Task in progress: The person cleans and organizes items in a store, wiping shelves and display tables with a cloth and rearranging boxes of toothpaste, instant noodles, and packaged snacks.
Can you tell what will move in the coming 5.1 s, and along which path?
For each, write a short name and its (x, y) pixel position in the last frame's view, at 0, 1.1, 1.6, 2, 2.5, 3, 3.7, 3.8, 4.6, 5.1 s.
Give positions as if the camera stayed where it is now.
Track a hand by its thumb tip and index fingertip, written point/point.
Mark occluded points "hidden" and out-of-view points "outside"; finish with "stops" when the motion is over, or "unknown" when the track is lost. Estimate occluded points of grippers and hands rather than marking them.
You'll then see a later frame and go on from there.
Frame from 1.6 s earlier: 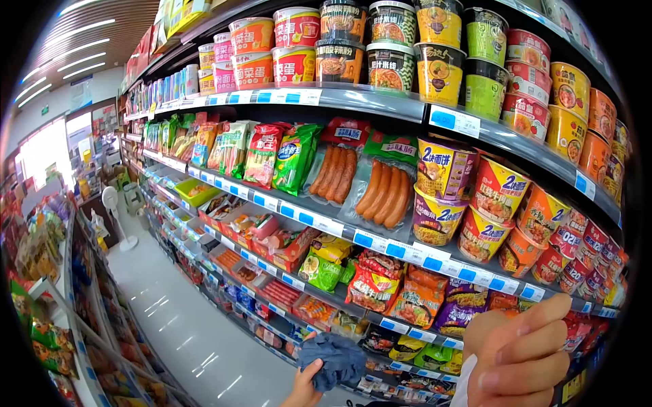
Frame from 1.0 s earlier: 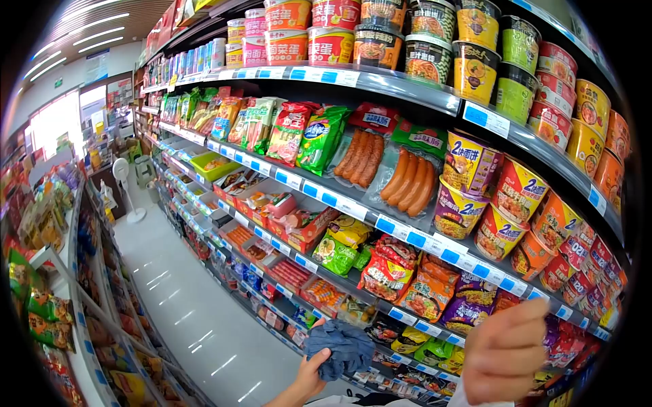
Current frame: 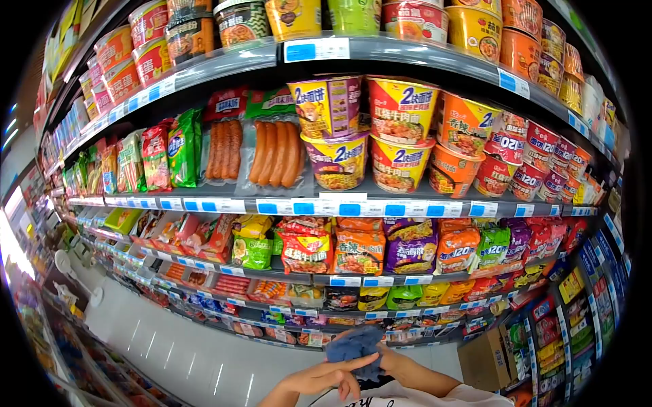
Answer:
blue cleaning cloth: (356, 352) (456, 319) (452, 315) (454, 312) (458, 290) (453, 292) (482, 299) (484, 298) (470, 284) (476, 292)
red and yellow noodle tub: (401, 109) (401, 109) (410, 113) (409, 112) (405, 110) (412, 107) stops
left hand: (339, 372)/(370, 355) (364, 124)/(307, 94) (420, 94)/(409, 81) (420, 89)/(417, 81) (407, 164)/(414, 141) (428, 162)/(437, 139) (490, 181)/(499, 171) (522, 204)/(527, 196) (588, 325)/(596, 307) unknown
right hand: (356, 349)/(338, 340) (461, 321)/(440, 303) (461, 316)/(437, 298) (461, 307)/(441, 296) (480, 269)/(444, 272) (475, 273)/(440, 276) (500, 283)/(469, 282) (502, 280)/(470, 281) (472, 293)/(458, 314) (474, 289)/(450, 300)

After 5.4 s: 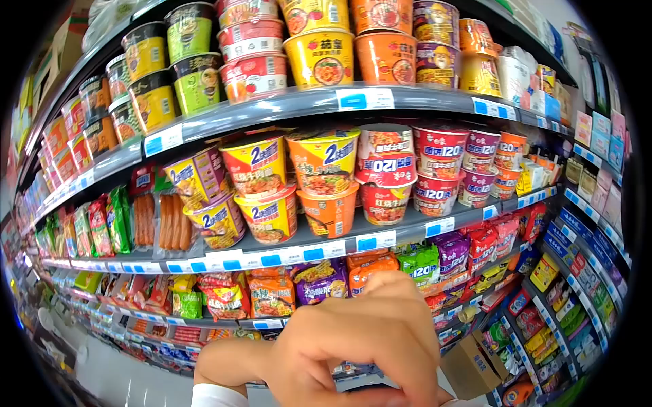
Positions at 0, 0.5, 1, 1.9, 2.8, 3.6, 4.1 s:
blue cleaning cloth: (382, 332) (391, 339) (415, 332) (431, 330) (414, 262) (254, 305) (226, 311)
left hand: (407, 406)/(416, 399) (354, 165)/(358, 143) (316, 148)/(311, 127) (306, 204)/(300, 174) (418, 294)/(420, 254) (251, 317)/(253, 320) (226, 318)/(228, 312)
right hand: (379, 324)/(351, 332) (408, 321)/(378, 325) (433, 314)/(402, 320) (449, 310)/(416, 317) (444, 295)/(402, 239) (292, 65)/(331, 13) (302, 59)/(343, 11)

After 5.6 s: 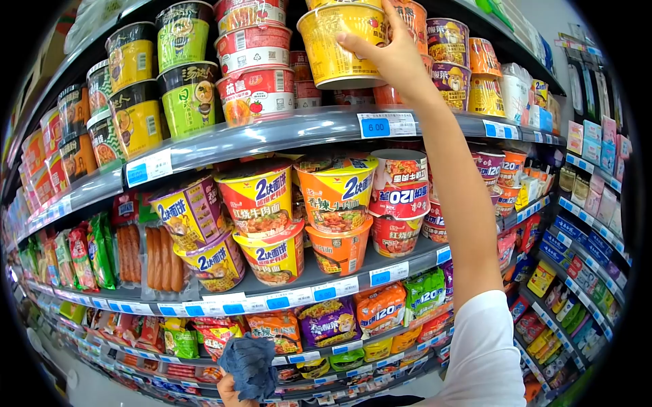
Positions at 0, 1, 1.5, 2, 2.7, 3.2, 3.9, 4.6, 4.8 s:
blue cleaning cloth: (249, 366) (262, 359) hidden hidden (282, 340) (310, 343) (362, 358) (406, 361) (411, 374)
yellow tomato noodle bowl: (344, 46) (336, 76) (336, 76) (336, 76) (336, 76) (336, 76) hidden hidden hidden
yellow tomato noodle bowl: (341, 3) (340, 17) (340, 17) (340, 17) (340, 17) (340, 17) hidden hidden hidden
right hand: (343, 38)/(385, 1) (381, 62)/(426, 28) unknown

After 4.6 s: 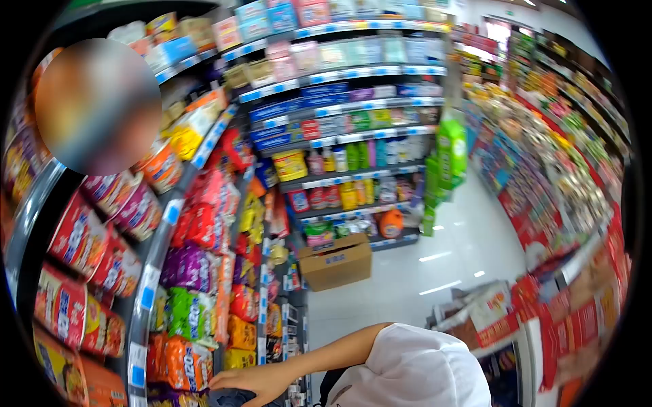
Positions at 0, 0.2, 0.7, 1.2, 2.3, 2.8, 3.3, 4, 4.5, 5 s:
blue cleaning cloth: (234, 399) (254, 396) (307, 406) (301, 351) (319, 183) (354, 179) (409, 170) (445, 166) (468, 163) (480, 139)
left hand: outside (246, 400)/(229, 387) (275, 383)/(246, 362) (297, 347)/(257, 322) (314, 190)/(313, 185) (342, 177)/(345, 172) (355, 173)/(352, 171) (394, 169)/(395, 170) (453, 161)/(455, 171) (475, 138)/(481, 147)
right hand: outside/(210, 397) (247, 398)/(228, 379) (271, 395)/(285, 400) (270, 328)/(274, 335) (316, 187)/(326, 173) (354, 171)/(353, 175) (411, 158)/(406, 166) (448, 155)/(443, 162) (475, 157)/(467, 164) (483, 134)/(480, 137)

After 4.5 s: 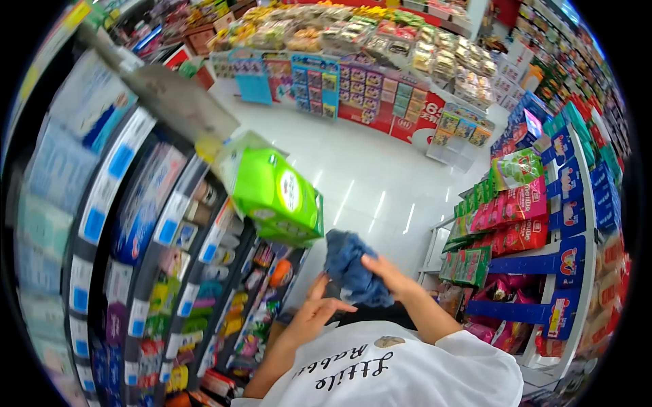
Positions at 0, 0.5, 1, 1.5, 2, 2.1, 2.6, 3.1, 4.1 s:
blue cleaning cloth: (354, 268) (328, 173) (401, 90) (367, 47) (314, 29) (309, 28) (288, 21) (272, 18) (291, 8)
left hand: (333, 302)/(348, 309) (319, 179)/(338, 181) (393, 95)/(400, 104) (374, 48)/(357, 42) (309, 25)/(306, 28) (303, 25)/(300, 28) (279, 18)/(282, 21) (262, 17)/(268, 17) (293, 5)/(295, 7)
right hand: (363, 256)/(346, 251) (333, 167)/(323, 164) (413, 85)/(401, 89) (372, 45)/(365, 49) (336, 15)/(331, 17) (337, 14)/(333, 17) (329, 10)/(328, 13) (320, 12)/(322, 18) (317, 16)/(317, 16)

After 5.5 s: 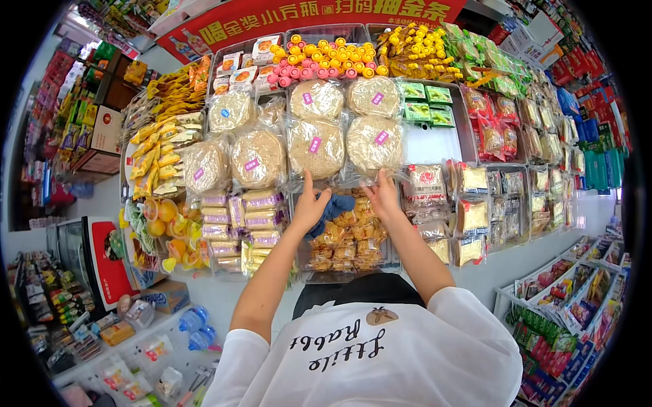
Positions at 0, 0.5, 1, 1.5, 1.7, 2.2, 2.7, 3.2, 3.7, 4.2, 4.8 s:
blue cleaning cloth: (328, 211) (336, 203) (299, 141) (319, 124) (229, 154) (240, 111) (201, 119) (238, 85) (268, 132) (270, 123) (252, 88)
round flatbread pack with purple label: (205, 166) (205, 166) (205, 166) (205, 166) (205, 166) (205, 166) (205, 166) (205, 166) (217, 164) (180, 199) (152, 215)
round flatbread pack with blue label: (230, 110) (230, 110) (230, 110) (230, 110) (230, 110) (230, 110) (230, 110) (230, 110) (230, 110) (230, 110) (210, 82)
left hand: (329, 190)/(304, 170) (315, 190)/(333, 183) (281, 235)/(296, 225) (240, 265)/(253, 258) (216, 231)/(213, 217) (203, 202)/(198, 185) (202, 201)/(198, 183) (196, 198)/(191, 180) (200, 178)/(200, 189) (164, 221)/(166, 226) (138, 239)/(144, 236)
right hand: (382, 168)/(376, 168) (335, 213)/(344, 187) (305, 161)/(305, 138) (308, 123)/(321, 110) (242, 169)/(234, 150) (235, 107)/(246, 92) (211, 129)/(206, 120) (250, 79)/(250, 71) (251, 103)/(265, 103) (256, 105)/(262, 106) (249, 54)/(249, 61)

